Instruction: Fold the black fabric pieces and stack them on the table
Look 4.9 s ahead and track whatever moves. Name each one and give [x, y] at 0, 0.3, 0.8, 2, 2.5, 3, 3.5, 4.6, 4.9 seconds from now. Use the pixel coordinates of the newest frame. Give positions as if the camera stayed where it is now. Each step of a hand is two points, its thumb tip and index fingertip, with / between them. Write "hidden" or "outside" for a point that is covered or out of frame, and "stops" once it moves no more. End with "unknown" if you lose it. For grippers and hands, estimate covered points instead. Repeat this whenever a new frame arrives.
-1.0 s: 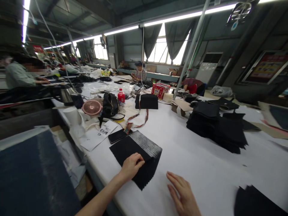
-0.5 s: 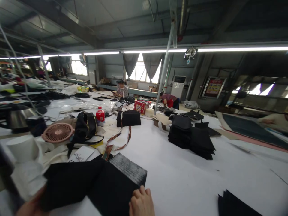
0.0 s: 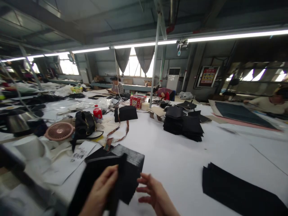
black fabric piece: [99, 174] outside outside outside outside outside outside outside outside
left hand: [131, 182]/[133, 180] outside/[182, 212] [169, 211]/[175, 206] [161, 194]/[167, 183] [160, 193]/[166, 183] [160, 193]/[165, 183] [160, 187]/[164, 179] [166, 197]/[173, 187] [169, 201]/[177, 192]
right hand: [152, 177]/[142, 177] outside [186, 196]/[184, 197] [171, 194]/[164, 185] [171, 195]/[164, 184] [171, 195]/[164, 186] [169, 187]/[163, 180] [185, 205]/[177, 194] [190, 211]/[181, 199]

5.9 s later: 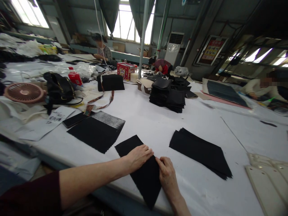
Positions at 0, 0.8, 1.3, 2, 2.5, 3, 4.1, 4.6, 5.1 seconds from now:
black fabric piece: [142, 169] [141, 166] [140, 167] [139, 163] [150, 164] [161, 164] [195, 153] [198, 152] [202, 151]
left hand: [148, 158]/[153, 155] [153, 165]/[160, 160] [155, 169]/[163, 163] [157, 173]/[167, 167] unknown
right hand: [161, 164]/[155, 158] [166, 171]/[160, 165] [168, 174]/[162, 168] [173, 180]/[166, 171] unknown

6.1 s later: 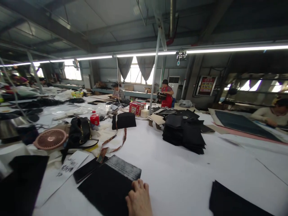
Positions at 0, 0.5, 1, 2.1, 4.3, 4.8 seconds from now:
black fabric piece: outside outside outside outside [156, 209] outside
right hand: [126, 198]/[126, 199] outside unknown

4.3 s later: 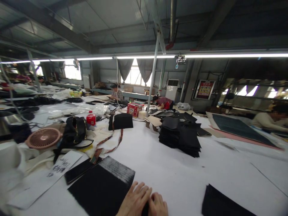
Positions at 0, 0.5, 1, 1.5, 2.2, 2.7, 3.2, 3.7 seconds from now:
black fabric piece: [146, 210] outside outside outside outside outside outside outside
left hand: [144, 201]/[151, 190] [143, 206]/[150, 198] [145, 212]/[153, 199] outside/[158, 205] outside outside outside outside

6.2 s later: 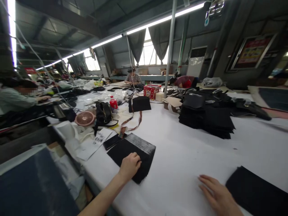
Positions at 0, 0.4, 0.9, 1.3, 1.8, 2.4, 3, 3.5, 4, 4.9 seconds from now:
black fabric piece: [132, 155] [129, 153] [147, 178] [172, 214] outside [178, 211] [171, 203] [170, 200] [172, 203] outside
left hand: [140, 162]/[140, 164] [133, 151]/[132, 154] unknown
right hand: [201, 188]/[198, 181] [146, 165]/[143, 168] [144, 162]/[143, 166] [179, 176]/[179, 191] [177, 177]/[176, 178] [177, 179]/[173, 171] [176, 182]/[170, 170] [175, 182]/[170, 171] [175, 181]/[170, 171] [184, 188]/[176, 176]

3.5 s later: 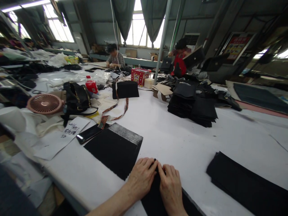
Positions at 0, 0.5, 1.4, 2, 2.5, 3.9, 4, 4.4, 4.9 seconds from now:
black fabric piece: [158, 199] [160, 201] [166, 214] [169, 214] [169, 214] outside outside outside outside
left hand: [155, 171]/[160, 163] [156, 172]/[160, 164] [154, 173]/[164, 163] [158, 178]/[168, 170] [162, 185]/[173, 176] [181, 206]/[190, 200] [182, 208]/[192, 202] [186, 214]/[197, 207] outside/[204, 215]
right hand: [163, 174]/[157, 163] [162, 173]/[157, 163] [171, 179]/[164, 168] [179, 190]/[171, 177] [184, 198]/[176, 184] outside/[193, 207] outside/[194, 210] outside outside

